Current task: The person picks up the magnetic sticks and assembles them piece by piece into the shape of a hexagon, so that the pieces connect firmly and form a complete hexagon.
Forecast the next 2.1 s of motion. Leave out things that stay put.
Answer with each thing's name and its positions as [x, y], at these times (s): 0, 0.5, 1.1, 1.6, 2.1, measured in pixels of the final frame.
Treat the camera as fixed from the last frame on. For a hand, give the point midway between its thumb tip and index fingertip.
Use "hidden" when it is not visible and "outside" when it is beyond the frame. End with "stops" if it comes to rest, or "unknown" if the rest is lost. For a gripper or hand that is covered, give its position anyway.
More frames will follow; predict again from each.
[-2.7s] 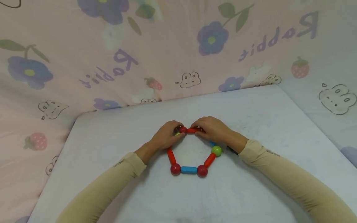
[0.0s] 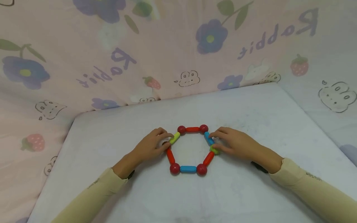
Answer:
magnetic stick and ball hexagon: [191, 149] [192, 148] [192, 143] [190, 137] [189, 128]
left hand: [172, 142] [171, 150] [171, 148] [168, 142] [167, 132]
right hand: [213, 145] [216, 151] [218, 143] [217, 135] [214, 124]

